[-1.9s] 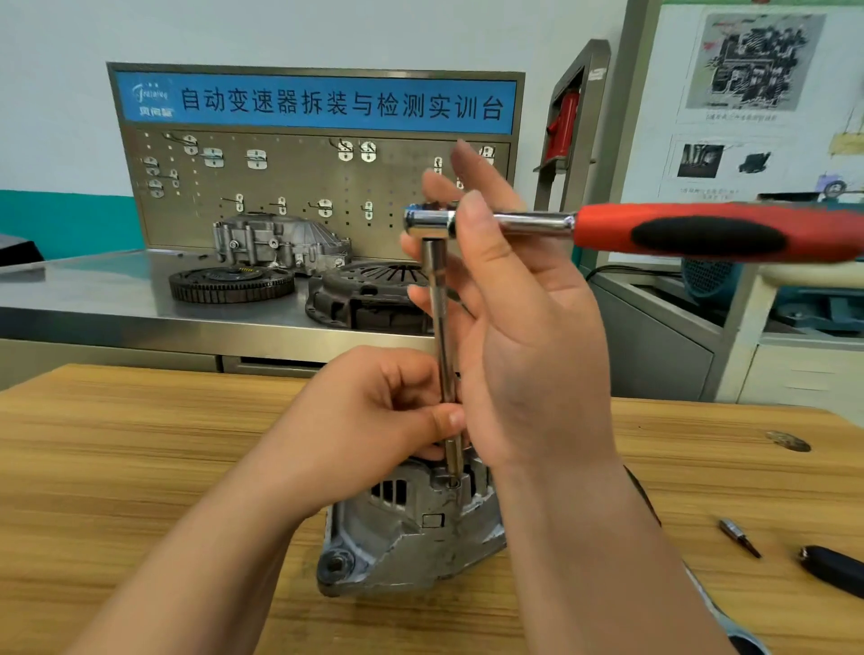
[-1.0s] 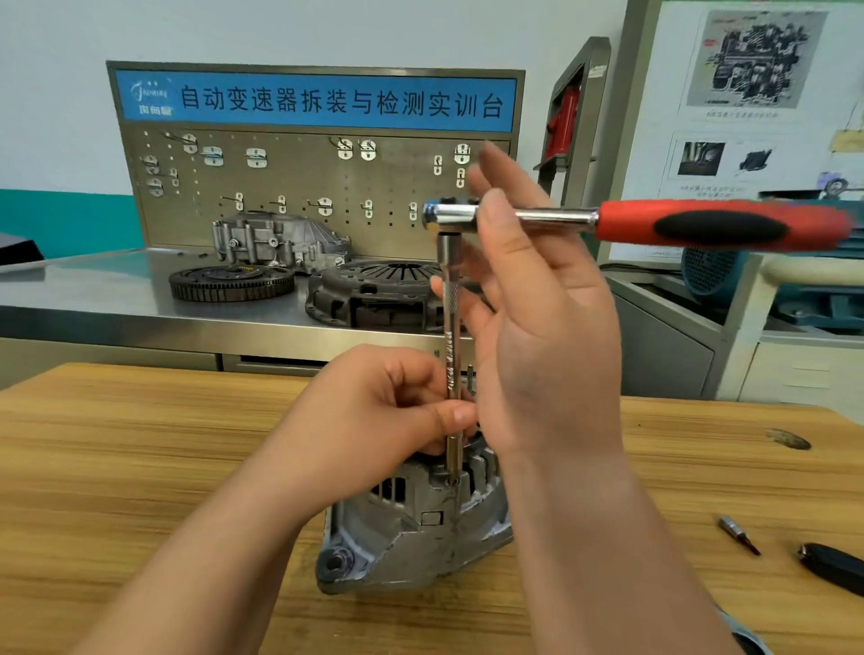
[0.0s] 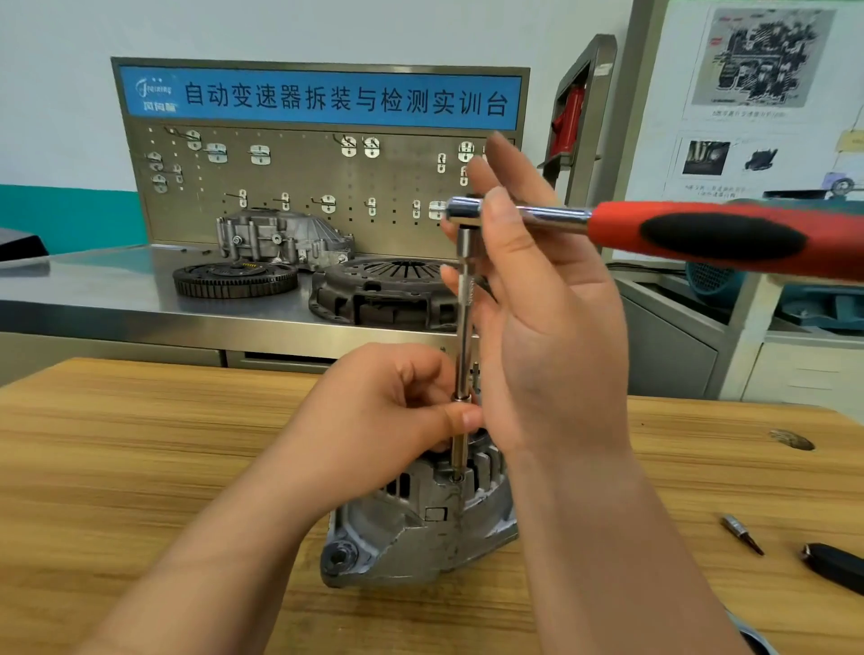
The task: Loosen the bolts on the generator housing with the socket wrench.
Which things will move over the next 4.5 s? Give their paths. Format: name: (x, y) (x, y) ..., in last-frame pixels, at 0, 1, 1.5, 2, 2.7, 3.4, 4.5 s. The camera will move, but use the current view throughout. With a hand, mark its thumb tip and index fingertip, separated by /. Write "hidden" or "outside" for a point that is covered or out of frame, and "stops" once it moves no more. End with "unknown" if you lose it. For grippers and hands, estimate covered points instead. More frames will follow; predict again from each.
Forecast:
red-handled ratchet wrench with extension and socket: (547, 219) (549, 225) (557, 223) (560, 218) (533, 203) (551, 219) (566, 218)
right hand: (482, 200)/(470, 151) (488, 201)/(476, 144) (502, 186)/(469, 149) (516, 190)/(465, 164) (483, 193)/(450, 168) (492, 196)/(459, 158) (527, 187)/(465, 172)

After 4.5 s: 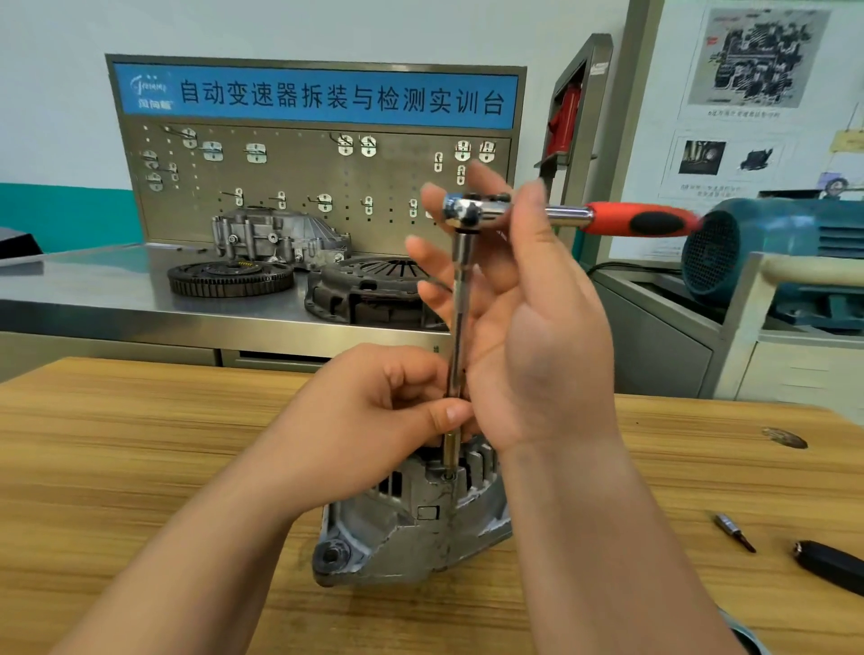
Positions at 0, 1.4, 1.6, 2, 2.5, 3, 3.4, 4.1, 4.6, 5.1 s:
red-handled ratchet wrench with extension and socket: (556, 216) (555, 215) (525, 218) (544, 213) (536, 211) (529, 209) (547, 211) (545, 219) (555, 217) (566, 222)
left hand: (466, 404)/(459, 418) (468, 396)/(460, 409) (465, 403)/(462, 399) (478, 396)/(470, 403) (480, 402)/(459, 401) (468, 407)/(453, 404) (491, 399)/(451, 407) (475, 405)/(460, 399) (477, 409)/(459, 401) (469, 408)/(467, 404)
right hand: (516, 185)/(454, 169) (517, 188)/(444, 181) (446, 209)/(438, 149) (479, 193)/(460, 155) (470, 198)/(455, 151) (461, 215)/(444, 165) (487, 194)/(458, 154) (483, 196)/(449, 138) (501, 186)/(447, 155) (516, 188)/(456, 155)

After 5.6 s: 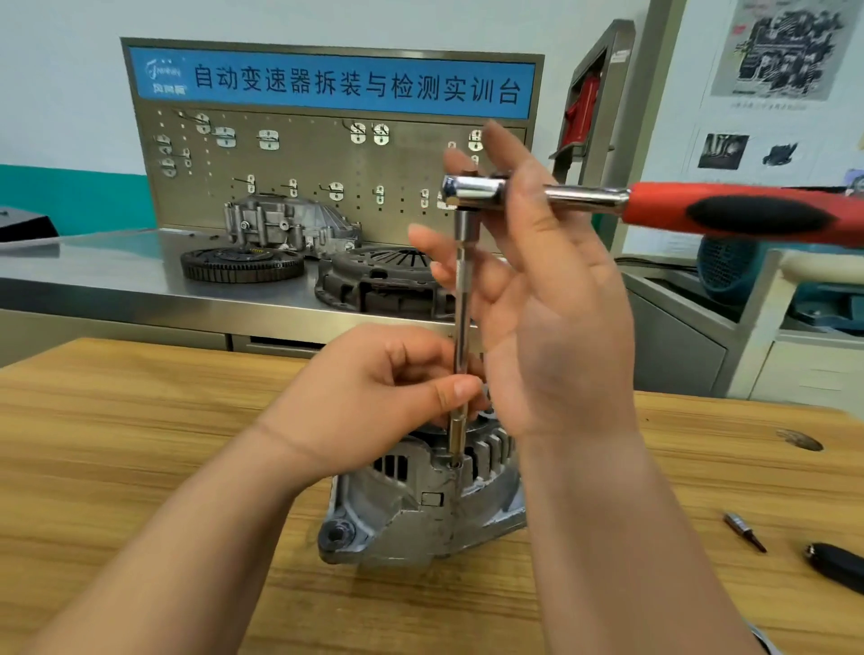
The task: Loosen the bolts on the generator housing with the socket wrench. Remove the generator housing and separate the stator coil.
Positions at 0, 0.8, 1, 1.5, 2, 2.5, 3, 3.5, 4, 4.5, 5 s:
red-handled ratchet wrench with extension and socket: (567, 197) (534, 196) (531, 132) (463, 119) (458, 138) (484, 147) (536, 129) outside outside (858, 600) (830, 617)
slotted generator rear housing cover: (421, 462) (421, 462) (421, 462) (421, 462) (421, 462) (421, 462) (421, 462) (421, 462) (508, 471) (441, 433) (432, 429)
generator body with stator coil and pulley: (421, 524) (421, 524) (421, 524) (421, 524) (421, 524) (421, 524) (421, 524) (421, 524) (469, 534) (431, 507) (427, 510)
long dark bolt: hidden hidden hidden hidden (464, 435) (555, 626) (558, 639) stops
left hand: (484, 388)/(483, 387) (491, 387)/(492, 400) (456, 346)/(475, 353) (380, 296)/(410, 327) (371, 295)/(397, 326) (377, 295)/(401, 330) (402, 291)/(429, 334) (668, 540)/(700, 575) (504, 429)/(510, 428) (403, 470)/(387, 431) (408, 440)/(380, 423)
right hand: (515, 173)/(475, 141) (573, 177)/(461, 178) (564, 165)/(459, 175) (411, 437)/(450, 449) (454, 396)/(445, 400) (526, 567)/(531, 578) (563, 471)/(552, 433) outside/(722, 425) outside (780, 588)/(801, 598) (537, 491)/(528, 471)

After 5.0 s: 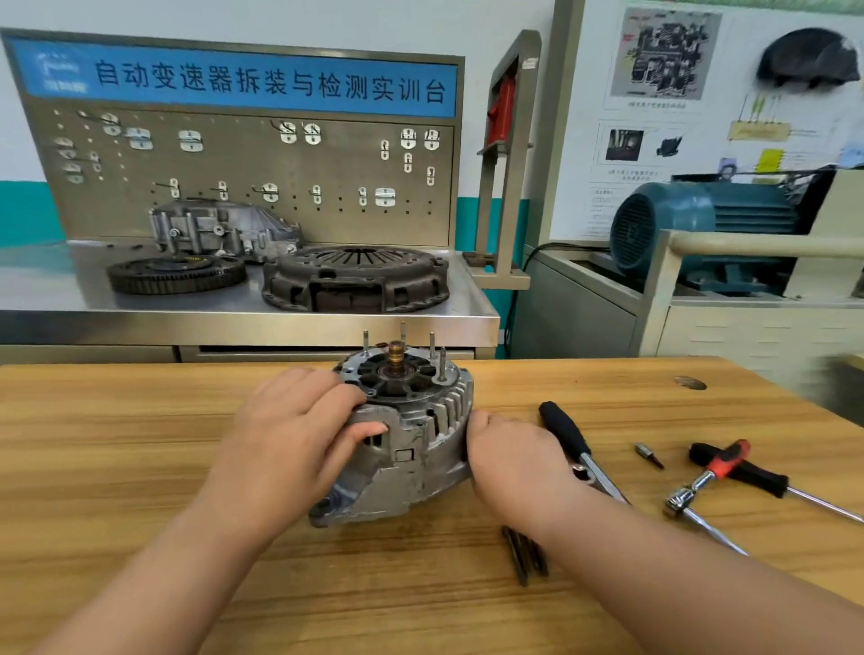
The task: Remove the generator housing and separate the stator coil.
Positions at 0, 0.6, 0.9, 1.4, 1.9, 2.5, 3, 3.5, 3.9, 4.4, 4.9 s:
slotted generator rear housing cover: (398, 398) (367, 439) (327, 421) (297, 427) (297, 425) (193, 431) (182, 438) stops
generator body with stator coil and pulley: (398, 475) (395, 542) (381, 511) (362, 506) (356, 512) (396, 548) (385, 544) (398, 515) (373, 442) (413, 502) (401, 494)
left hand: (379, 408)/(352, 402) (320, 418)/(308, 422) (284, 401)/(282, 429) (236, 409)/(252, 436) (225, 411)/(241, 441) (120, 461)/(124, 495) (251, 567)/(256, 619) (286, 584)/(275, 634) (285, 481)/(296, 491) (304, 545)/(314, 546) (308, 541)/(313, 546)
right hand: (488, 445)/(480, 431) (511, 501)/(535, 493) (468, 448)/(488, 453) (432, 435)/(442, 444) (435, 448)/(440, 462) (487, 526)/(476, 526) (478, 508)/(473, 506) (476, 477)/(476, 512) (445, 412)/(425, 436) (491, 499)/(468, 506) (649, 420)/(637, 429)

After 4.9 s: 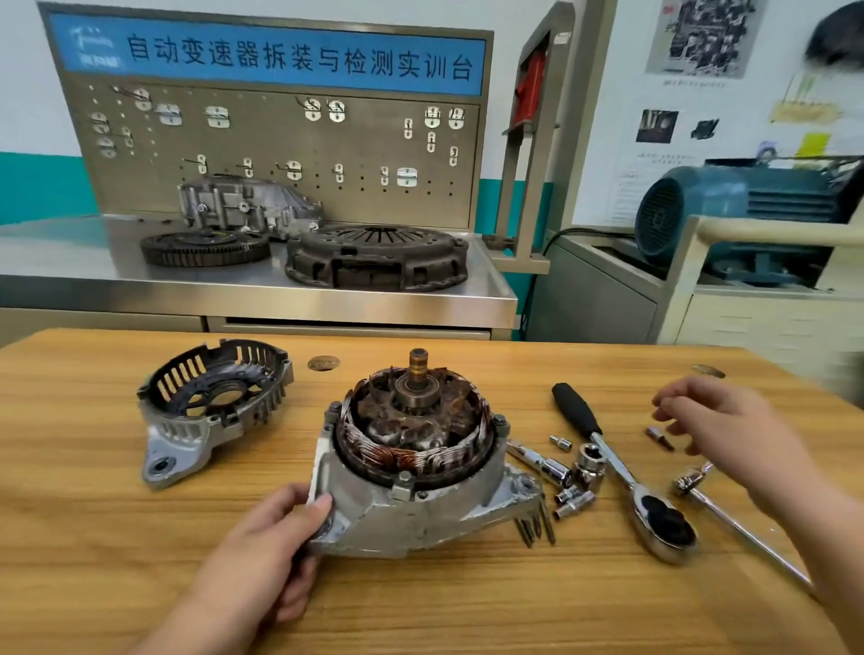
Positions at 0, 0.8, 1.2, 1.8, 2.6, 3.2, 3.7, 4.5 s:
red-handled ratchet wrench with extension and socket: (702, 474) (752, 403) (630, 288) (462, 229) (403, 264) (515, 268) (407, 268) (432, 254)
generator body with stator coil and pulley: (416, 462) (410, 462) (416, 461) (411, 497) (414, 474) (445, 480) (427, 482) (424, 486)
left hand: (330, 495)/(334, 501) (335, 501)/(332, 518) (334, 498)/(336, 500) (406, 427)/(427, 422) (435, 504)/(423, 409) (448, 421)/(465, 394) (444, 418)/(467, 412) (450, 400)/(454, 416)
right hand: (662, 401)/(649, 409) (721, 407)/(714, 417) (633, 261)/(565, 280) (497, 204)/(434, 209) (430, 211)/(381, 225) (475, 219)/(438, 233) (461, 207)/(402, 238) (481, 219)/(412, 211)

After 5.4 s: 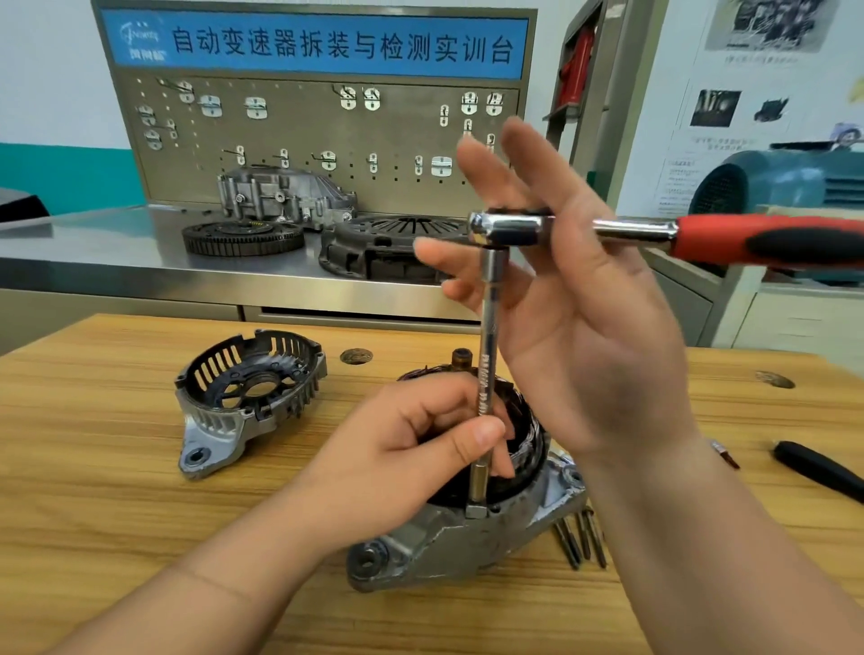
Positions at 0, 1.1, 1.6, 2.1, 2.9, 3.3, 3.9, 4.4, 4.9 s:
red-handled ratchet wrench with extension and socket: (607, 231) (569, 230) (568, 229) (621, 234) (566, 228) (623, 228) (608, 225) (619, 235) (620, 245)
left hand: (503, 417)/(512, 437) (509, 427)/(526, 438) (510, 427)/(524, 449) (506, 434)/(528, 443) (512, 432)/(538, 433) (512, 430)/(536, 424) (515, 436)/(529, 435) (525, 440)/(525, 438) (519, 438)/(522, 439)
right hand: (544, 189)/(492, 139) (583, 212)/(474, 177) (574, 201)/(491, 146) (565, 203)/(505, 155) (577, 200)/(473, 167) (578, 199)/(499, 149) (556, 202)/(479, 156) (553, 209)/(519, 133) (520, 212)/(533, 113)

